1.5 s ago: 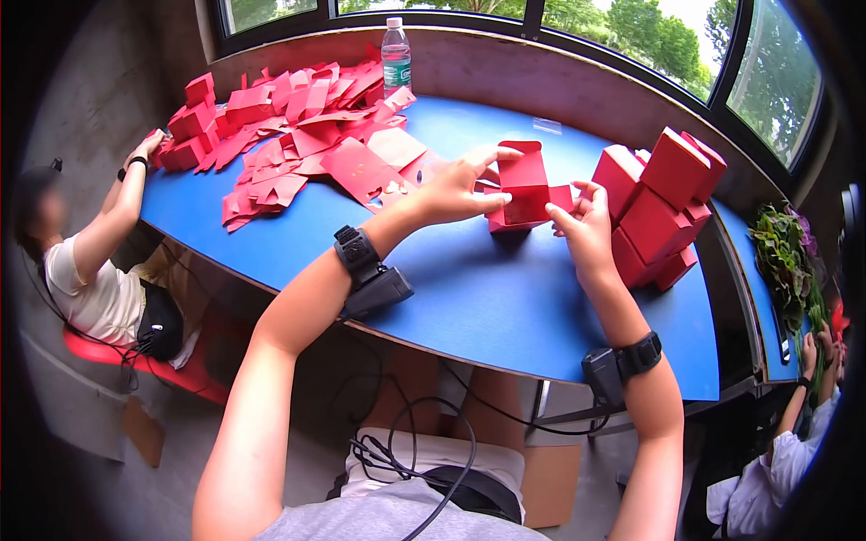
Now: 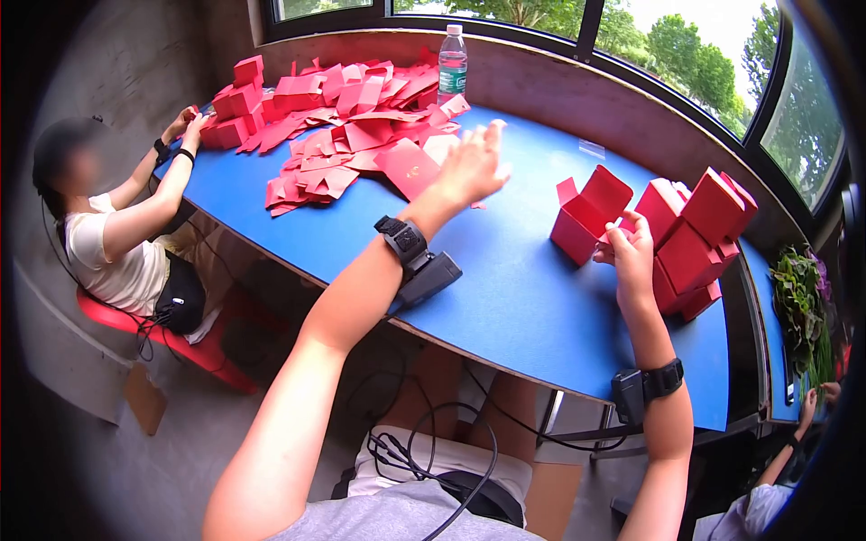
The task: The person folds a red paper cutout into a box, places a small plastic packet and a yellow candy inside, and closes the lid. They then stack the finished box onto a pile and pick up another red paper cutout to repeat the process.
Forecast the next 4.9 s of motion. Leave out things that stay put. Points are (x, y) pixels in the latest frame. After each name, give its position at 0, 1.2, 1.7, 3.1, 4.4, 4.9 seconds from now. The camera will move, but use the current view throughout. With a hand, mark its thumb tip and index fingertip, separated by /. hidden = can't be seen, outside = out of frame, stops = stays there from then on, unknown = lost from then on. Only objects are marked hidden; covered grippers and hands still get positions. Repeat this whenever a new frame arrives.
red paper box: (585, 225) (615, 195) stops
flat red paper cutout: hidden hidden hidden hidden (536, 151) (548, 187)
left hand: (505, 166)/(495, 127) (341, 110)/(330, 106) (368, 117)/(338, 107) (329, 85)/(325, 90) (497, 136)/(499, 143) (526, 186)/(522, 197)
right hand: (609, 222)/(613, 212) (597, 230)/(590, 223) (578, 244)/(593, 209) (570, 245)/(582, 207) (561, 201)/(559, 198) (558, 196)/(567, 180)

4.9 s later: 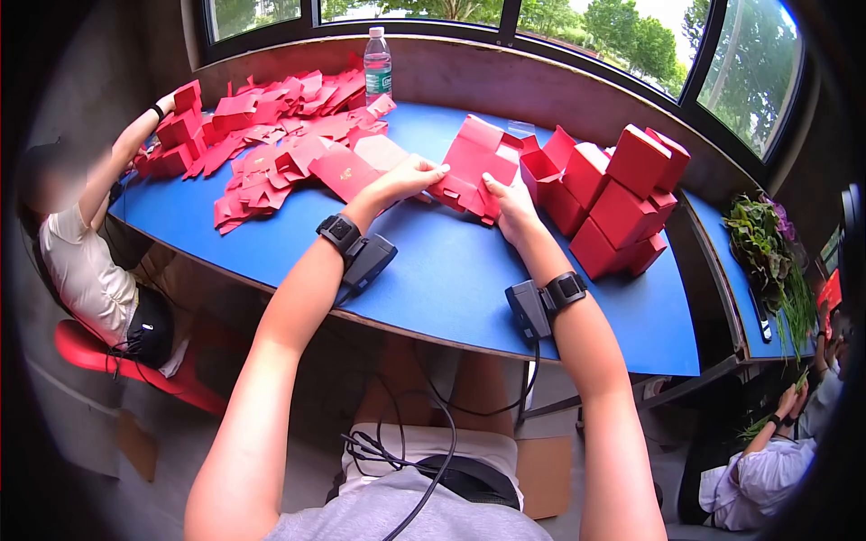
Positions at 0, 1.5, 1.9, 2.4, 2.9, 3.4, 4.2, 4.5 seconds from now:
flat red paper cutout: (475, 168) (465, 181) (464, 180) (460, 181) (462, 181) (479, 182) (480, 180) (482, 170)
handful of wrapped candies: hidden hidden (333, 129) (332, 136) (337, 90) (421, 163) stops
left hand: (451, 170)/(452, 181) (314, 147)/(306, 150) (327, 139)/(300, 109) (336, 137)/(326, 121) (347, 96)/(332, 90) (370, 99)/(350, 87) (349, 143)/(330, 140) (370, 118)/(352, 113)
right hand: (485, 175)/(493, 159) (476, 182)/(476, 174) (476, 181)/(475, 174) (473, 180)/(475, 175) (475, 180)/(476, 174) (494, 180)/(495, 176) (494, 178)/(495, 173) (499, 167)/(500, 162)

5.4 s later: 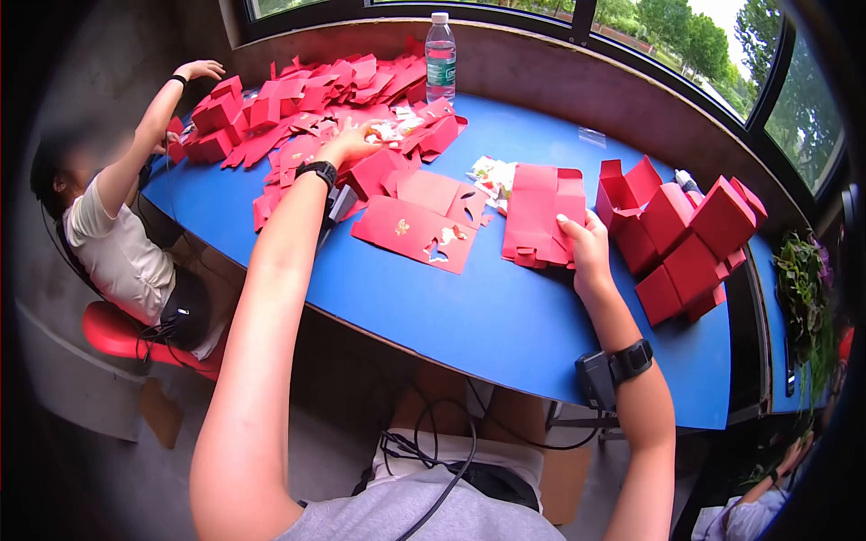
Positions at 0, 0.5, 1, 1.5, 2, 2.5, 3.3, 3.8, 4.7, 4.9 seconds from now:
flat red paper cutout: (544, 215) (543, 215) (551, 214) (548, 211) (566, 192) (563, 197) (560, 197) (547, 218) (540, 269) (540, 271)
handful of wrapped candies: (383, 131) (381, 112) (498, 203) (498, 203) (498, 203) (498, 203) (498, 203) (498, 203) hidden hidden
handful of wrapped candies: hidden hidden (401, 117) (419, 106) (448, 95) (509, 168) (509, 168) (509, 168) hidden hidden
yellow wrapped candy: hidden hidden hidden hidden hidden hidden (341, 144) (417, 148) (609, 182) (611, 182)
left hand: (384, 146)/(372, 116) (382, 124)/(376, 116) (500, 114)/(483, 95) (426, 113)/(415, 103) (453, 79)/(442, 68) (414, 115)/(379, 80) (345, 119)/(342, 111) (509, 137)/(501, 130) (625, 180)/(615, 164) (620, 168)/(618, 149)
right hand: (563, 214)/(561, 207) (562, 214)/(562, 208) (570, 213)/(569, 207) (565, 212)/(565, 205) (582, 201)/(585, 193) (582, 204)/(584, 191) (578, 203)/(580, 194) (571, 217)/(571, 209) (560, 260)/(563, 243) (560, 260)/(562, 243)

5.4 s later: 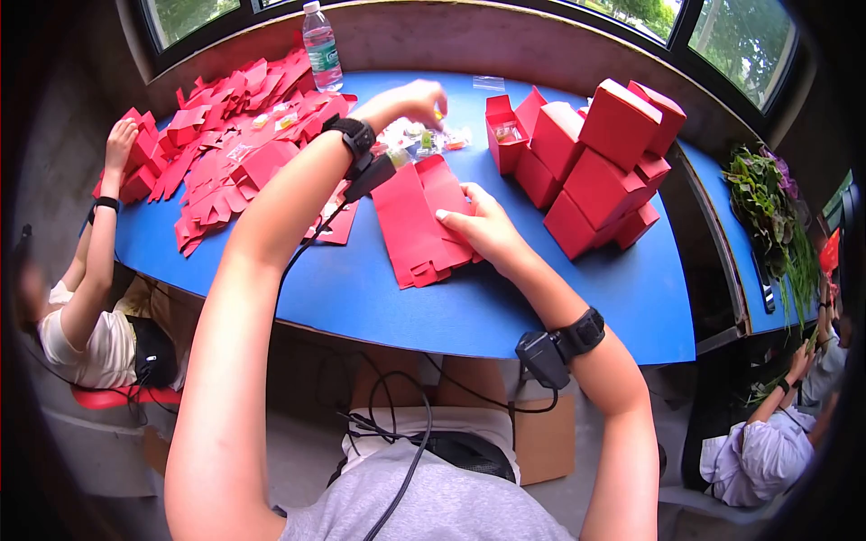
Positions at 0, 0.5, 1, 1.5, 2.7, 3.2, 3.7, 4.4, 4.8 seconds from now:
red paper box: (510, 141) (510, 141) (510, 141) (476, 142) (471, 182) (473, 181) (474, 180) (470, 183) (468, 184)
flat red paper cutout: (424, 220) (420, 226) (419, 230) (417, 244) stops
small clear plastic packet: (453, 138) (495, 101) (506, 132) hidden hidden hidden hidden hidden hidden
left hand: (437, 132)/(440, 116) (502, 103)/(501, 104) (512, 127)/(500, 98) (471, 116)/(458, 122) (478, 158)/(489, 147) (477, 148)/(488, 142) (468, 157)/(492, 153) (462, 163)/(475, 160) (456, 202)/(476, 160)
right hand: (438, 211)/(445, 194) (434, 218)/(452, 205) (432, 220)/(449, 207) (472, 176)/(517, 126) (465, 190)/(509, 135) (467, 188)/(509, 138) (466, 188)/(509, 139) (464, 190)/(506, 140) (465, 191)/(501, 142)

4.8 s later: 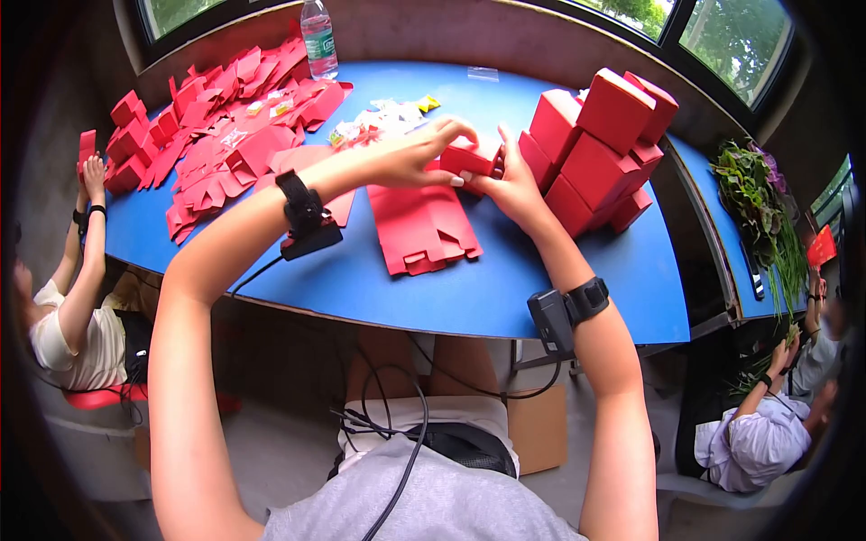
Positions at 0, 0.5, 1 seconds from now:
red paper box: (468, 166) (542, 39) (592, 73)
left hand: (457, 183)/(477, 142) (555, 35)/outside (607, 39)/(588, 52)
right hand: (464, 174)/(498, 128) (457, 176)/(488, 137) (463, 177)/(481, 144)

